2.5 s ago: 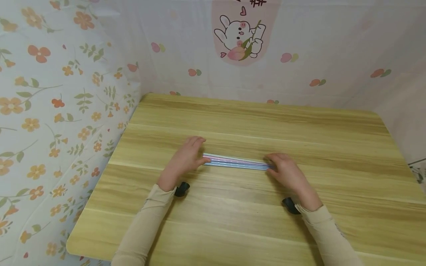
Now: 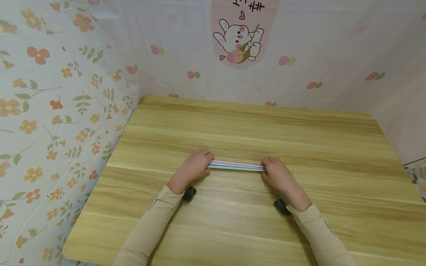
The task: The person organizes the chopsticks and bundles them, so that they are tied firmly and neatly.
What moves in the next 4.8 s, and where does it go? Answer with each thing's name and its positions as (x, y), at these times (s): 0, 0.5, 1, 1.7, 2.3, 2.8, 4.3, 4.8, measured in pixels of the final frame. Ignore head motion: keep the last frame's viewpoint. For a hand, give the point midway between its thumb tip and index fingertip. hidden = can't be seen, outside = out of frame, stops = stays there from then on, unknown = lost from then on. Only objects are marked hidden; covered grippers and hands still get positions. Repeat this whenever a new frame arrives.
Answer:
bunch of pastel chopsticks: (237, 166) (237, 166) (237, 165) (237, 162) stops
right hand: (266, 170) (266, 171) (266, 170) (264, 166) (263, 162) (262, 162) (259, 157) (260, 157)

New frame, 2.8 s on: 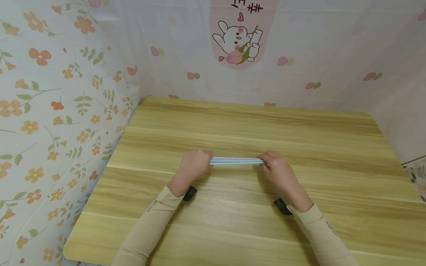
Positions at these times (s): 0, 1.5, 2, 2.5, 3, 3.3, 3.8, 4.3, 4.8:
right hand: (262, 161) (258, 156) (259, 156) (274, 150) (295, 164) (296, 171) (290, 177) (291, 177) (290, 172)

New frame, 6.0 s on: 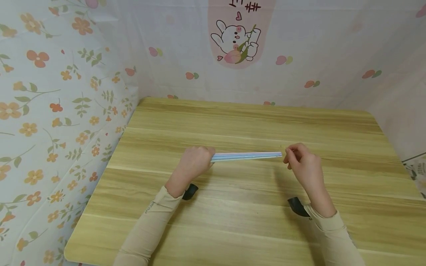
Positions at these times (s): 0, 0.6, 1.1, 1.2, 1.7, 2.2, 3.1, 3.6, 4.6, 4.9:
bunch of pastel chopsticks: (240, 156) (241, 155) (240, 153) (239, 152) (236, 149) (235, 147) (237, 145) (237, 146) stops
yellow rubber band: (283, 151) (274, 154) (264, 153) (262, 155) (260, 157) (259, 159) (270, 151) (275, 148) (268, 148) (266, 148)
left hand: (211, 159) (213, 159) (212, 157) (212, 156) (209, 153) (208, 152) stops
right hand: (290, 152) (279, 153) (270, 160) (267, 163) (265, 161) (257, 172) (279, 150) (285, 145) (269, 149) (271, 148)

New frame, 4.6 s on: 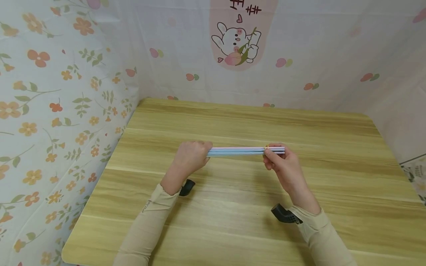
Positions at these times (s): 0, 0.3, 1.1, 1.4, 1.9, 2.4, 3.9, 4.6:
bunch of pastel chopsticks: (238, 151) (236, 150) (232, 147) (231, 145) (233, 143) (235, 143) (239, 151) (239, 151)
yellow rubber band: (268, 149) (266, 150) (264, 156) (262, 157) (269, 152) (273, 148) (268, 153) (270, 152)
right hand: (269, 150) (271, 150) (269, 167) (261, 168) (279, 152) (283, 147) (273, 150) (274, 155)

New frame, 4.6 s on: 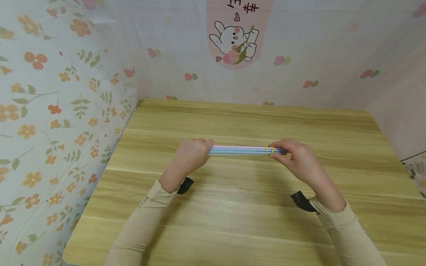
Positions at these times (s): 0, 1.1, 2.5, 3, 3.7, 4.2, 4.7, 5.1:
yellow rubber band: (270, 151) (266, 154) (264, 154) (262, 155) (262, 156) (259, 155) (256, 154) (256, 152)
right hand: (274, 153) (262, 155) (259, 157) (259, 156) (263, 159) (257, 156) (251, 154) (257, 156)

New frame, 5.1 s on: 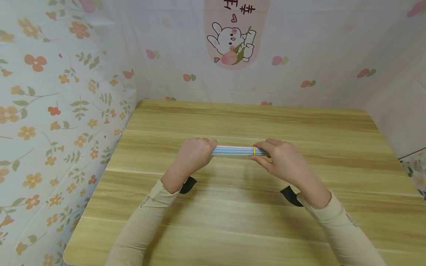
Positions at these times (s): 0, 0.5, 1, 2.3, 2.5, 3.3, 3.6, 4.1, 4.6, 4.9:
yellow rubber band: (254, 151) (255, 153) (252, 153) (248, 156) (246, 156) (242, 158) (243, 157) (240, 154) stops
right hand: (255, 155) (259, 158) (252, 157) (250, 160) (246, 159) (235, 158) (237, 158) (259, 160) (268, 158) (270, 159)

